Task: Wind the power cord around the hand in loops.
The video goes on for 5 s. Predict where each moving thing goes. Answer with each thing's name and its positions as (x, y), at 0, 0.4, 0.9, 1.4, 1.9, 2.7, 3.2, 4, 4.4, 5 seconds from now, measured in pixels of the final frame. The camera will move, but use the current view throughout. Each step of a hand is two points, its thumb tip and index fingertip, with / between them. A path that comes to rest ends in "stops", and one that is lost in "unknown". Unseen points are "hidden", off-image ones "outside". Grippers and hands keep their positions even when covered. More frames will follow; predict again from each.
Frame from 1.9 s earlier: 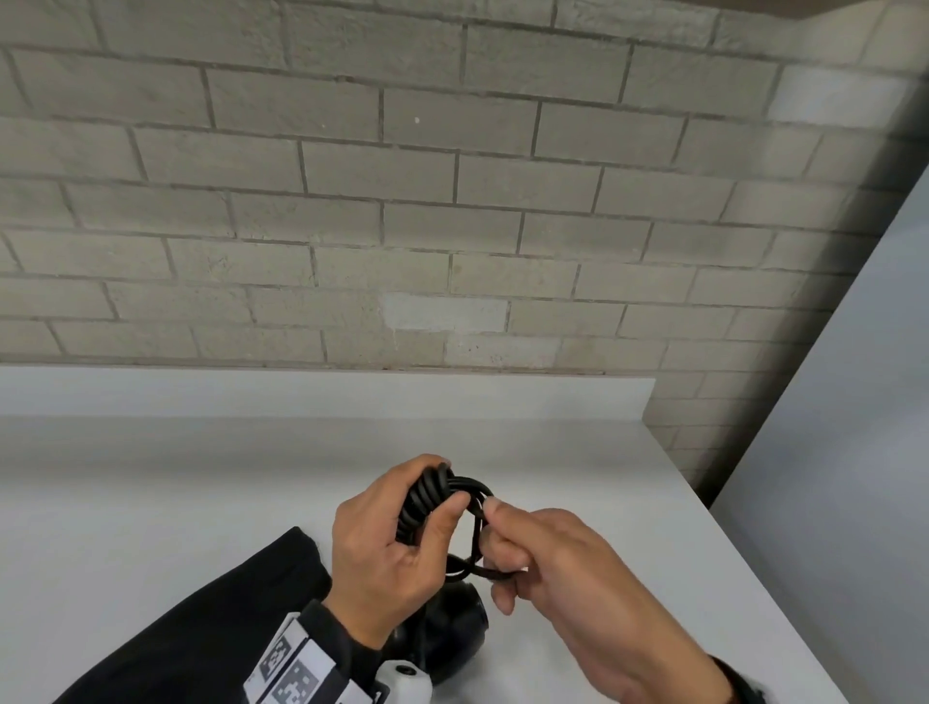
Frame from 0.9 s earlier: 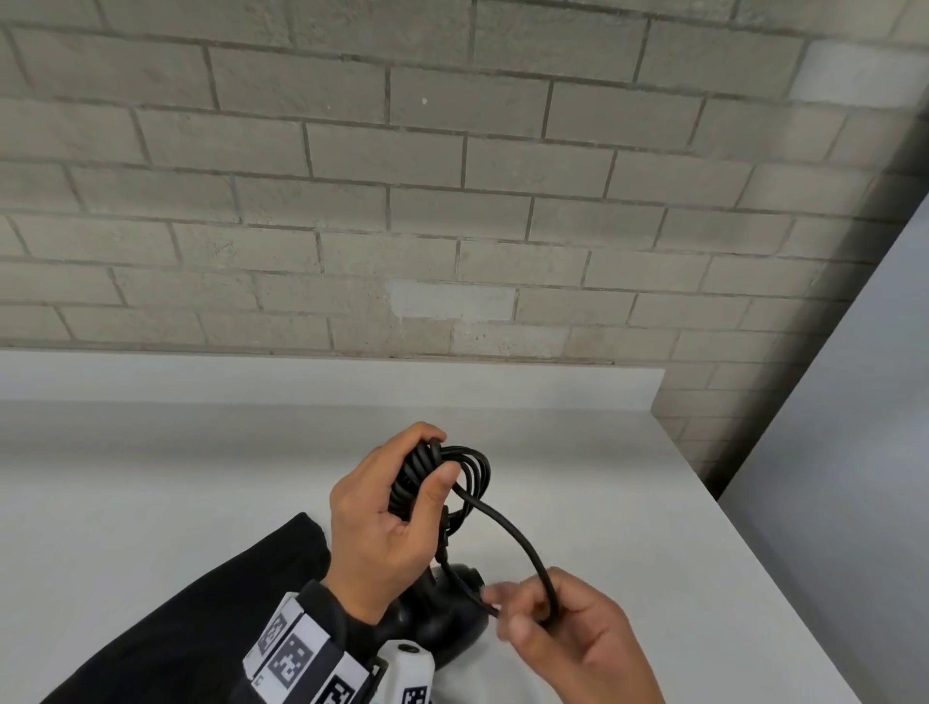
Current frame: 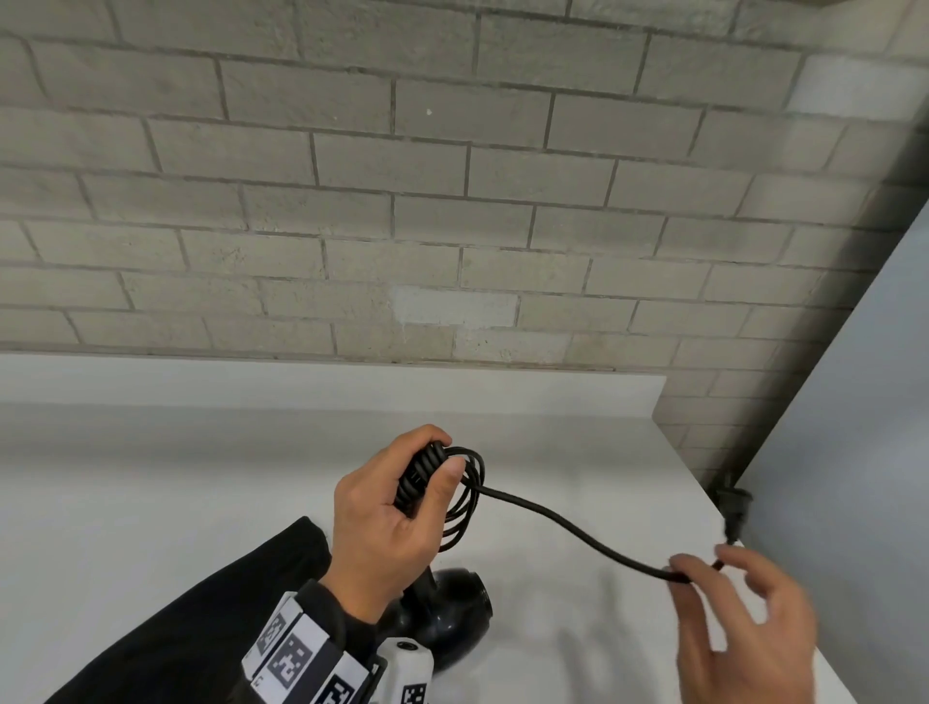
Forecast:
black hair dryer: (440, 613) (445, 621) (449, 641) (455, 635) (440, 632) (432, 613) (428, 606) hidden hidden (445, 629)
black power cord: (446, 489) (461, 514) (470, 534) (469, 531) (454, 512) (433, 491) (439, 498) hidden hidden (460, 530)
left hand: (455, 461)/(452, 444) (480, 493)/(473, 466) (505, 545)/(486, 504) (507, 532)/(488, 504) (480, 490)/(459, 462) (461, 469)/(437, 454) (468, 493)/(450, 469) unknown
right hand: (682, 574)/(672, 572) (701, 485)/(691, 456) (578, 380)/(559, 370) (514, 440)/(490, 439) (479, 586)/(484, 501) (478, 619)/(485, 618) (643, 566)/(654, 582) unknown

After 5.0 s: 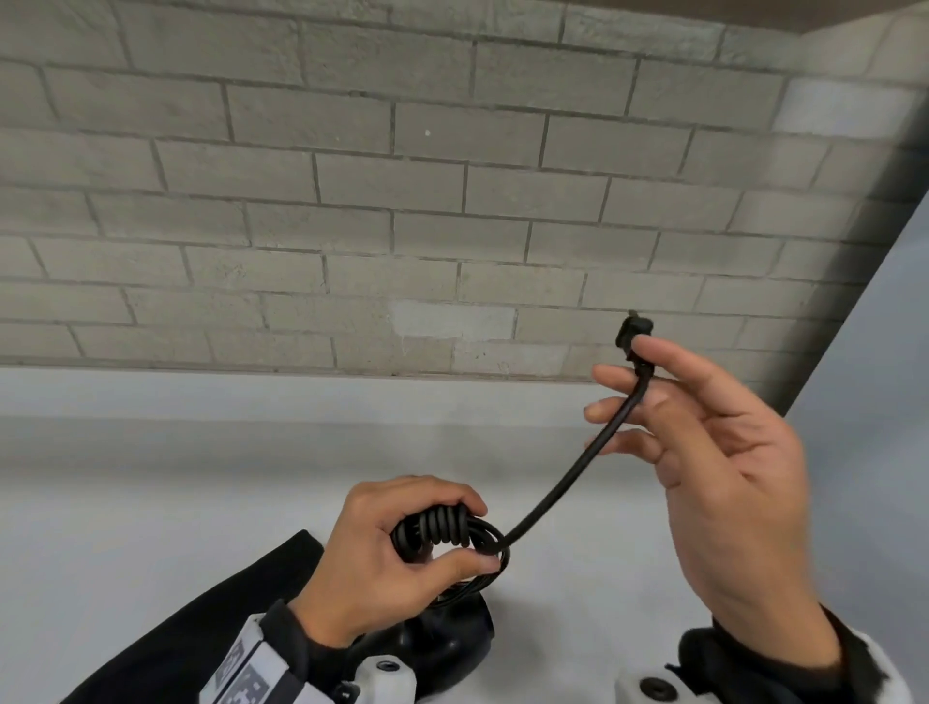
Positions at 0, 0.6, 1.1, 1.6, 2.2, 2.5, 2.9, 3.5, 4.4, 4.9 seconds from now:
black hair dryer: (443, 639) (443, 636) (441, 641) (437, 643) (437, 629) (440, 631) (446, 644) (461, 648) (464, 665) (475, 674)
black power cord: (457, 540) (457, 528) (456, 521) (462, 519) (448, 505) (452, 502) (466, 513) (481, 512) (505, 561) (503, 576)
left hand: (498, 559)/(485, 514) (489, 525)/(480, 481) (481, 516)/(472, 479) (486, 511)/(478, 473) (473, 487)/(455, 460) (464, 482)/(454, 449) (505, 508)/(487, 470) (514, 525)/(481, 417) (545, 574)/(521, 543) (542, 586)/(514, 561)
right hand: (655, 403)/(640, 349) (497, 498)/(478, 496) (481, 567)/(498, 491) (462, 568)/(484, 502) (536, 583)/(543, 537) (633, 595)/(593, 549) (635, 503)/(574, 495) (548, 437)/(526, 469) (655, 330)/(634, 368) (604, 402)/(592, 419)

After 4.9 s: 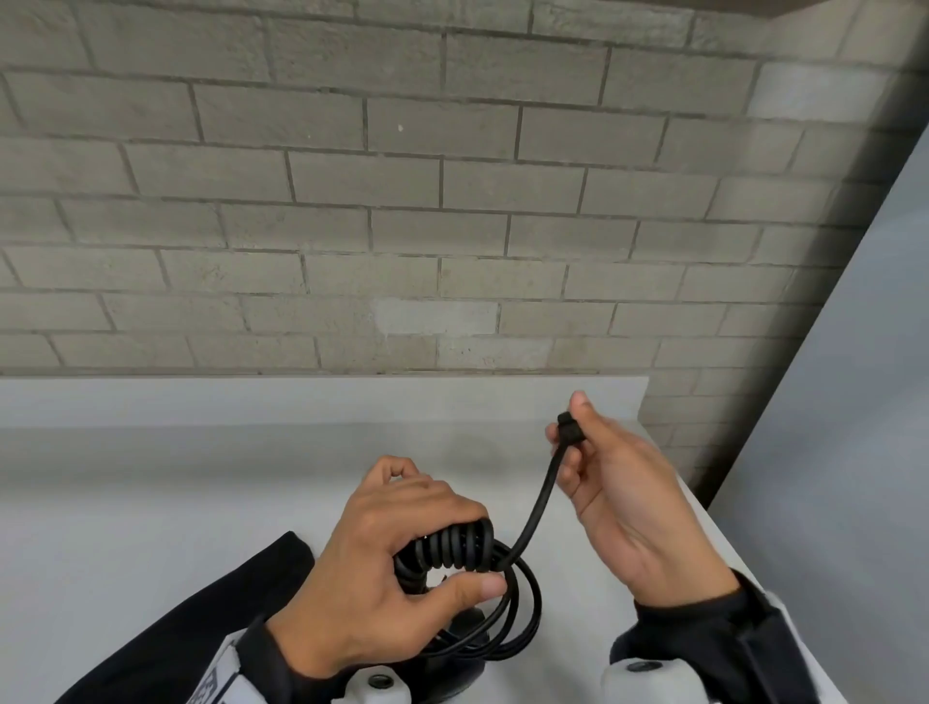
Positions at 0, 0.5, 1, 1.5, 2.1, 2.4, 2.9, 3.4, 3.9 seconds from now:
black hair dryer: (443, 668) (438, 661) (445, 657) (443, 650) (441, 640) (443, 638) (442, 638) (443, 646) (443, 648)
black power cord: (475, 569) (471, 568) (472, 555) (470, 535) (468, 510) (474, 509) (481, 511) (480, 520) (492, 527)
left hand: (510, 578)/(485, 554) (498, 557)/(476, 546) (495, 535)/(474, 510) (492, 527)/(470, 499) (476, 497)/(480, 430) (483, 491)/(483, 428) (491, 484)/(495, 458) (492, 486)/(489, 481) (519, 538)/(499, 466)
right hand: (575, 393)/(564, 410) (507, 488)/(501, 470) (494, 508)/(475, 500) (484, 571)/(460, 498) (480, 570)/(465, 481) (493, 557)/(475, 475) (496, 531)/(498, 456) (483, 565)/(493, 532) (601, 462)/(555, 477)

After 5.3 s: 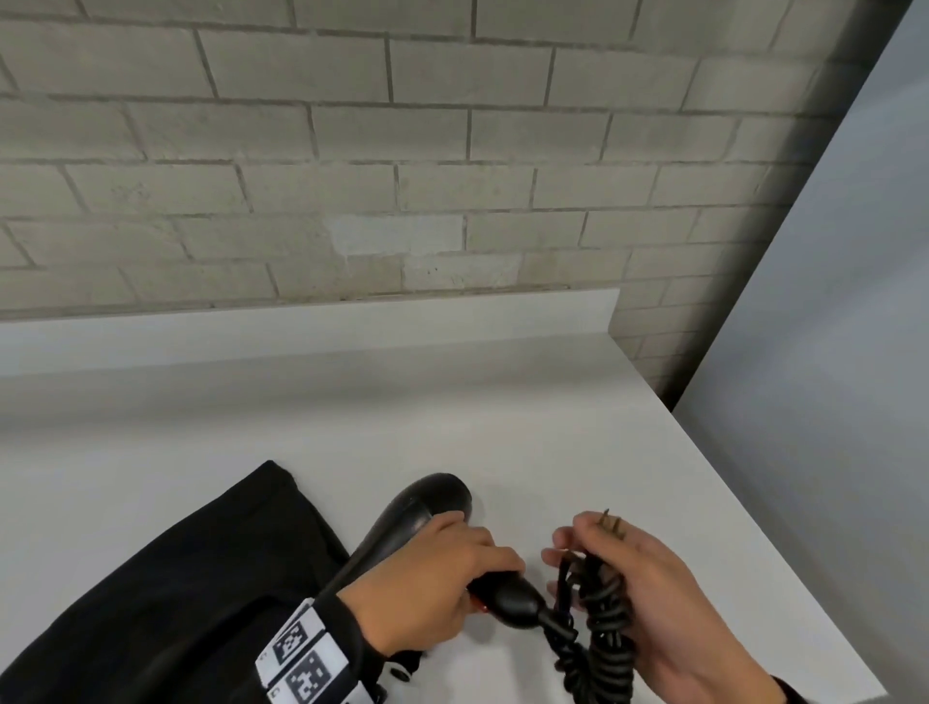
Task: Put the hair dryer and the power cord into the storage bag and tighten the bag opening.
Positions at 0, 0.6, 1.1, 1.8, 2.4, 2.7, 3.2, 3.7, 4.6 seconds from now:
black hair dryer: (443, 540) (456, 469) (524, 484) (620, 476) (584, 465) (553, 465) (475, 483) (464, 551) (461, 533)
black power cord: (597, 631) (568, 656) (576, 678) (623, 677) (613, 675) (604, 679) (562, 685) (545, 683) (486, 622)
black drawstring storage bag: (189, 610) (189, 610) (189, 610) (220, 624) (296, 504) (289, 488) (301, 486) (344, 480) (407, 477)
left hand: (488, 586)/(528, 565) (472, 546)/(525, 557) (511, 559)/(576, 531) (397, 702)/(385, 569) (407, 488)/(421, 491) (404, 448)/(428, 438) (429, 423)/(431, 408) (493, 428)/(509, 422) (410, 550)/(398, 535)
right hand: (570, 522)/(567, 530) (515, 573)/(503, 596) (514, 604)/(494, 604) (597, 561)/(580, 543) (567, 582)/(558, 570) (548, 608)/(540, 586) (483, 627)/(491, 611) (464, 640)/(472, 622) (460, 514)/(436, 530)

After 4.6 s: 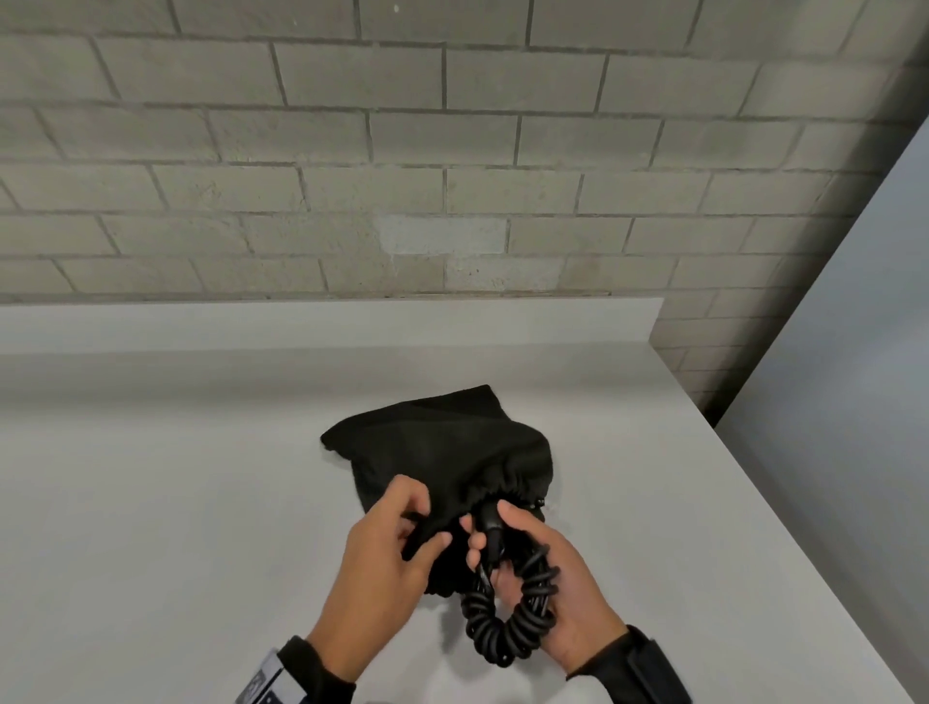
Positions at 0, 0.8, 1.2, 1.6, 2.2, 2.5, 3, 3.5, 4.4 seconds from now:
black power cord: (511, 614) (479, 542) (494, 544) (499, 521) (465, 583) (467, 594) (483, 594) (483, 594) hidden
black drawstring storage bag: (443, 464) (457, 456) (458, 455) (455, 454) (447, 477) (448, 489) (446, 493) (446, 496) (460, 490)
left hand: (440, 537)/(430, 520) (493, 592)/(472, 522) (485, 585)/(494, 538) (455, 558)/(483, 535) (432, 585)/(441, 552) (423, 584)/(410, 562) (435, 660)/(421, 623) (436, 646)/(436, 632) (278, 624)/(284, 629)
right hand: (491, 507)/(467, 521) (490, 496)/(456, 499) (508, 500)/(472, 490) (517, 476)/(487, 464) (489, 524)/(492, 558) (489, 571)/(495, 579) (534, 566)/(532, 534) (524, 564)/(520, 544) (657, 643)/(651, 638)

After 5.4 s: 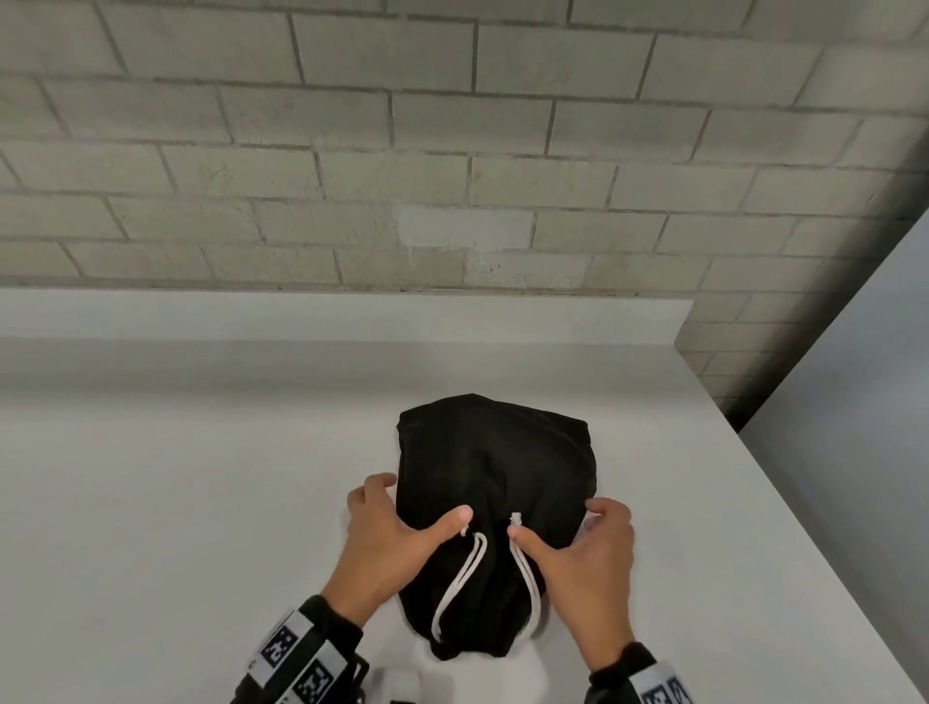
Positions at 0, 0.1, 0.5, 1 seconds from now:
black drawstring storage bag: (491, 508) (491, 507) (478, 482) (403, 405)
left hand: (471, 513)/(403, 475) (480, 533)/(416, 491) (478, 569)/(454, 494) (391, 457)/(382, 406)
right hand: (511, 528)/(580, 500) (508, 523)/(581, 502) (462, 522)/(487, 479) (389, 425)/(415, 392)

